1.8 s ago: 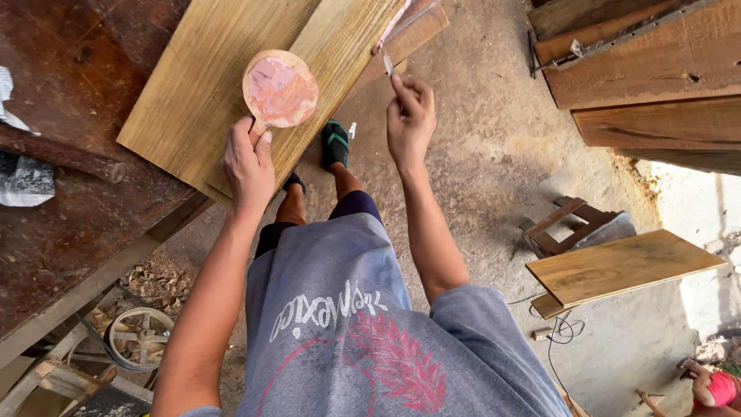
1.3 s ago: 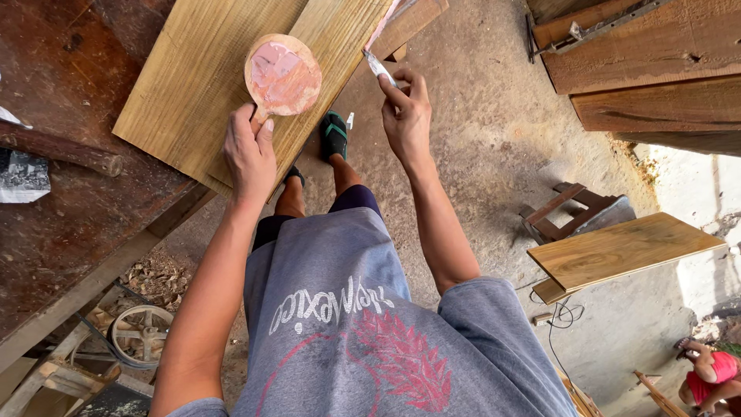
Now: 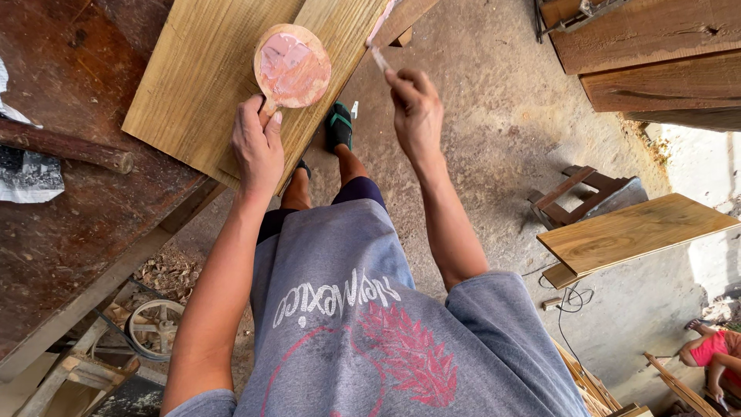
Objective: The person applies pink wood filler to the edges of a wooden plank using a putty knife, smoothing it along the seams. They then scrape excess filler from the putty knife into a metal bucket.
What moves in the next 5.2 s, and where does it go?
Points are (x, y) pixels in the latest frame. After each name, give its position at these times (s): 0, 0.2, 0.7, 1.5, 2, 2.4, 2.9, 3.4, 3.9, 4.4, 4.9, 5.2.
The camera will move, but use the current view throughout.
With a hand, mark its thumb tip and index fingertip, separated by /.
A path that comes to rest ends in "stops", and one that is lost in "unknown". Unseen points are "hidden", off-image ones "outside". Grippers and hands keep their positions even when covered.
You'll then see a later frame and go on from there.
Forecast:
round wooden paddle with pink filler: (292, 67) (292, 68) (288, 69) (287, 67) (278, 66) (280, 61) (292, 75) (301, 87) (320, 69) (249, 20) stops
dark-handled putty knife: (386, 68) (380, 80) (374, 82) (366, 81) (374, 61) (363, 86) (334, 97) (356, 89) (322, 111) (354, 46) (354, 39) (336, 85)
left hand: (278, 115)/(263, 98) (278, 115)/(263, 98) (274, 116)/(259, 99) (270, 115)/(255, 97) (266, 115)/(250, 98) (266, 110)/(251, 94) (276, 126)/(262, 111) (286, 141)/(270, 127) (292, 120)/(282, 106) (244, 75)/(228, 61) stops
right hand: (393, 87)/(388, 73) (384, 106)/(380, 86) (378, 105)/(374, 83) (367, 103)/(365, 86) (389, 81)/(380, 64) (383, 99)/(373, 81) (365, 112)/(355, 96) (370, 107)/(364, 87) (343, 129)/(332, 110) (349, 75)/(353, 55) (368, 67)/(362, 48) (349, 102)/(340, 86)

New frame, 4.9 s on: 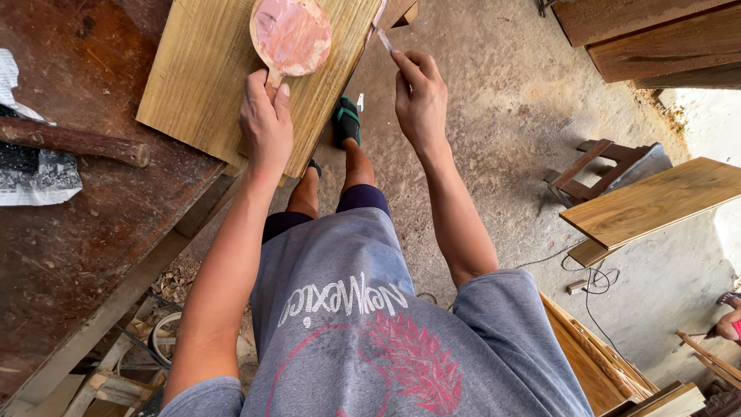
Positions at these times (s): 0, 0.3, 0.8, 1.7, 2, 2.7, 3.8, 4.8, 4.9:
round wooden paddle with pink filler: (289, 36) (292, 38) (329, 89) outside (326, 1) (296, 20) (290, 14) outside outside
dark-handled putty knife: (389, 46) (374, 93) (354, 98) (379, 104) (366, 84) (382, 73) (371, 66) (364, 90) (379, 80)
left hand: (284, 84)/(268, 71) (284, 86)/(268, 73) (314, 134)/(301, 117) (301, 44)/(288, 30) (308, 32)/(294, 12) (307, 20)/outside (299, 13)/outside (300, 5)/outside (300, 4)/outside
right hand: (403, 73)/(397, 54) (387, 109)/(378, 93) (376, 121)/(365, 101) (385, 120)/(386, 102) (364, 110)/(368, 90) (394, 102)/(388, 82) (383, 97)/(378, 76) (370, 110)/(366, 91) (378, 104)/(373, 85)

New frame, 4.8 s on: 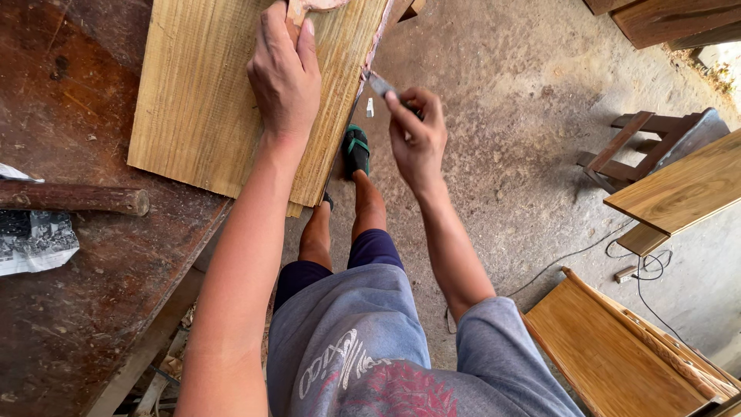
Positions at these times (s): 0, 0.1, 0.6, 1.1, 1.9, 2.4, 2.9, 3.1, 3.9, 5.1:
round wooden paddle with pink filler: (313, 3) outside outside outside outside outside (292, 11) outside outside hidden
dark-handled putty knife: (388, 94) (403, 79) (400, 66) (394, 74) (401, 73) (395, 70) (383, 111) (383, 113) outside (378, 117)
left hand: (304, 21)/(289, 6) (304, 20)/(289, 7) (305, 14)/(289, 1) (306, 18)/(290, 4) (304, 11)/outside (307, 19)/(293, 5) (298, 17)/outside (296, 14)/outside (312, 43)/(305, 24) (302, 37)/(287, 18)
right hand: (398, 113)/(391, 95) (405, 105)/(397, 87) (414, 83)/(407, 68) (400, 93)/(398, 76) (400, 96)/(400, 76) (415, 101)/(408, 83) (384, 130)/(379, 118) (393, 125)/(388, 112) outside (392, 139)/(384, 121)

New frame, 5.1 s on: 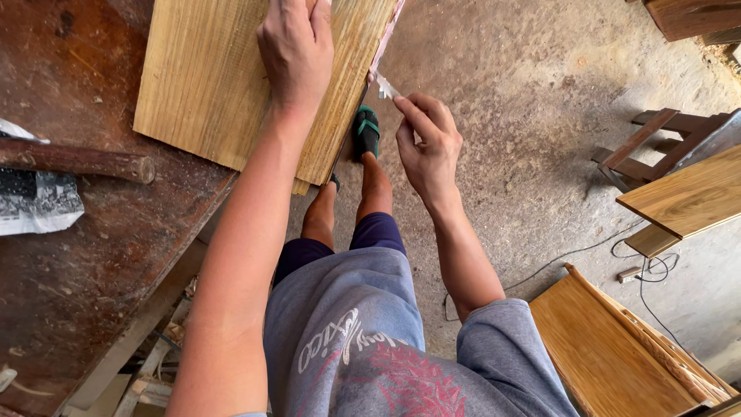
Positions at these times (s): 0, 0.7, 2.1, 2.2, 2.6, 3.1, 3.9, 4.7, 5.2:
dark-handled putty knife: (394, 95) (382, 116) (362, 124) (363, 130) (376, 104) (372, 133) outside (382, 148) (376, 139)
left hand: outside outside outside/(308, 10) stops
right hand: (406, 120)/(400, 100) (387, 138)/(383, 126) (370, 144)/(366, 128) (367, 148)/(366, 132) (397, 130)/(386, 111) (384, 153)/(378, 135) outside (385, 165)/(384, 150) (399, 154)/(386, 137)

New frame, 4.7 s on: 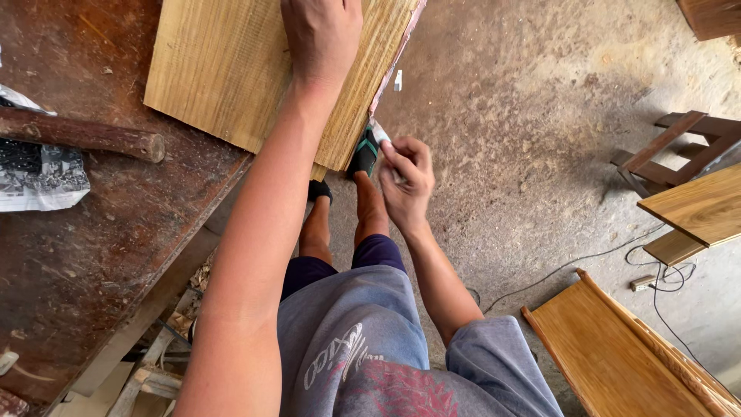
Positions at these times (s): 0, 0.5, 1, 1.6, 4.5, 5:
dark-handled putty knife: (383, 139) (376, 128) (416, 121) hidden (386, 133) (368, 159)
right hand: (385, 157)/(385, 141) (400, 145)/(387, 126) (420, 136)/(415, 116) outside (396, 158)/(386, 138) (374, 176)/(365, 160)

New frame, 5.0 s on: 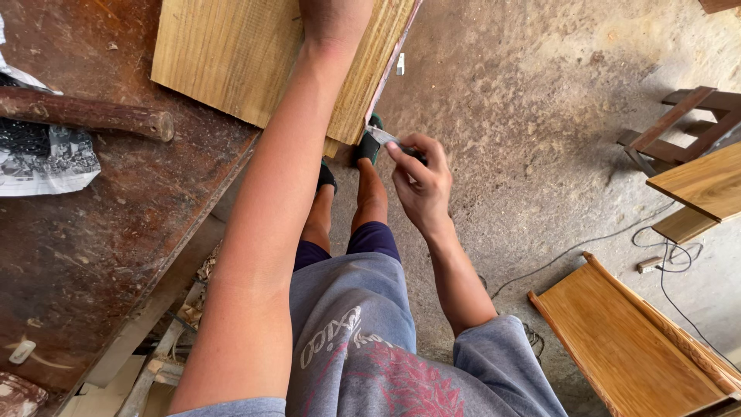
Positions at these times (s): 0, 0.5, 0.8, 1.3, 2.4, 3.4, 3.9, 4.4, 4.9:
dark-handled putty knife: (391, 141) (474, 51) outside outside (386, 137) (384, 169) (389, 164) (447, 83) (424, 68)
right hand: (398, 160)/(390, 143) (478, 74)/(484, 52) outside outside (400, 160)/(391, 142) (390, 184)/(380, 170) (394, 179)/(381, 163) (450, 104)/(444, 88) (425, 86)/(426, 65)

